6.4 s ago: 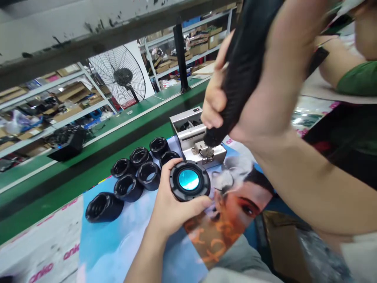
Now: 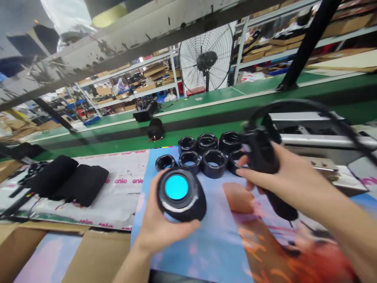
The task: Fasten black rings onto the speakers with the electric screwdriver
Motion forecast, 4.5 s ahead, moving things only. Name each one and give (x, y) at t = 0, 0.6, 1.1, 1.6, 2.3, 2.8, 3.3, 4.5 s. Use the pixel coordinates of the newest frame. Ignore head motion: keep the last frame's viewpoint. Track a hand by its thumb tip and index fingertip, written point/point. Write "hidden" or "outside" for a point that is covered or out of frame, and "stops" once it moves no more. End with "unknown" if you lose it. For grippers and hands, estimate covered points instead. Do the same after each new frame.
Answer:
black electric screwdriver: hidden (232, 163) (233, 164) (246, 186) (266, 194) (287, 192) (274, 189) hidden
black speaker with blue center: (180, 194) (202, 200) (204, 202) (219, 200) (225, 203) (228, 198) (225, 197) (245, 193)
black plastic ring: (214, 159) (213, 160) (213, 162) (217, 199) (226, 201) (231, 194) (224, 194) (261, 190)
left hand: (196, 218)/(167, 172) (224, 232)/(188, 167) (229, 242)/(202, 176) (257, 244)/(195, 163) (246, 255)/(222, 169) (247, 243)/(225, 175) (248, 242)/(218, 171) (276, 221)/(237, 169)

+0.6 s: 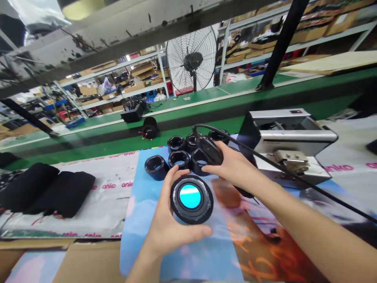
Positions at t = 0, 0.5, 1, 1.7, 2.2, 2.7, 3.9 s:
black electric screwdriver: (219, 160) (220, 161) (231, 182) (249, 189) (267, 185) (256, 183) hidden
black speaker with blue center: (191, 199) (193, 201) (206, 198) (213, 200) (215, 195) (213, 195) (231, 189)
black plastic ring: (201, 159) (201, 160) (203, 198) (212, 199) (215, 192) (210, 192) (244, 185)
left hand: (212, 229)/(177, 166) (217, 238)/(190, 175) (242, 238)/(183, 162) (233, 250)/(209, 167) (234, 238)/(212, 172) (234, 236)/(206, 169) (258, 213)/(223, 166)
right hand: (204, 166)/(208, 149) (205, 164)/(209, 146) (226, 202)/(206, 182) (224, 218)/(225, 196) (225, 215)/(222, 170) (223, 216)/(218, 172) unknown

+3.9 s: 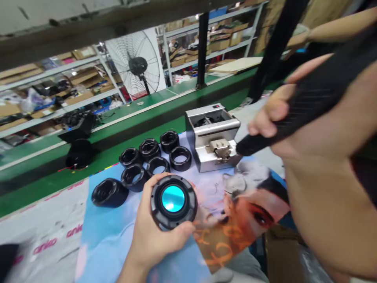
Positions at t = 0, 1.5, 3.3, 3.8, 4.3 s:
black electric screwdriver: (312, 98) (274, 49) hidden hidden (307, 50)
black speaker with blue center: (173, 202) (207, 185) (202, 183) (203, 193) (204, 184)
black plastic ring: (173, 202) (207, 185) (202, 182) (203, 194) (205, 183)
left hand: (196, 221)/(167, 177) (233, 206)/(198, 164) (231, 208)/(198, 164) (229, 203)/(199, 159) (230, 206)/(195, 162)

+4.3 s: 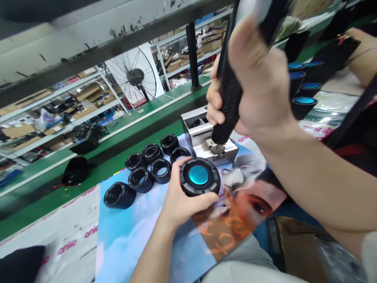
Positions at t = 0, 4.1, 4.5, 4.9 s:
black electric screwdriver: (234, 75) hidden hidden (199, 216)
black speaker with blue center: hidden (47, 253) (157, 214) (165, 235)
left hand: (220, 194)/(191, 160) (52, 265)/(23, 235) (168, 250)/(144, 192) (188, 240)/(131, 222)

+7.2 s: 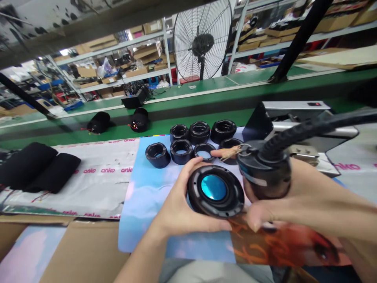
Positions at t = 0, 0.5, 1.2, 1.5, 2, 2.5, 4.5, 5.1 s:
black electric screwdriver: (259, 173) (256, 176) (247, 177) (242, 192) (268, 175) hidden hidden hidden
black speaker with blue center: (215, 191) (214, 191) (215, 193) (214, 194) (214, 193) (278, 186) (288, 185) (289, 184)
black plastic ring: (216, 191) (215, 191) (216, 193) (216, 193) (215, 192) (286, 184) (298, 185) (298, 183)
left hand: (240, 237)/(203, 158) (240, 237)/(204, 159) (247, 241)/(208, 159) (242, 249)/(202, 162) (252, 232)/(210, 166) (315, 219)/(265, 157) (344, 230)/(274, 159) (346, 243)/(270, 157)

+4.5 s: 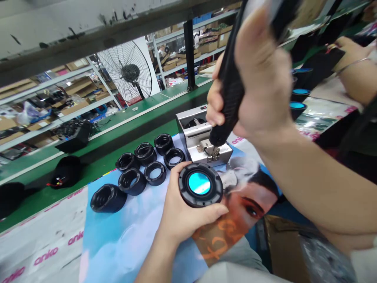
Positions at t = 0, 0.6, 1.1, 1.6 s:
black electric screwdriver: hidden (235, 84) (197, 76) (146, 117)
left hand: (229, 208)/(190, 165) (233, 219)/(187, 164) (235, 219)/(190, 167) (241, 224)/(195, 166)

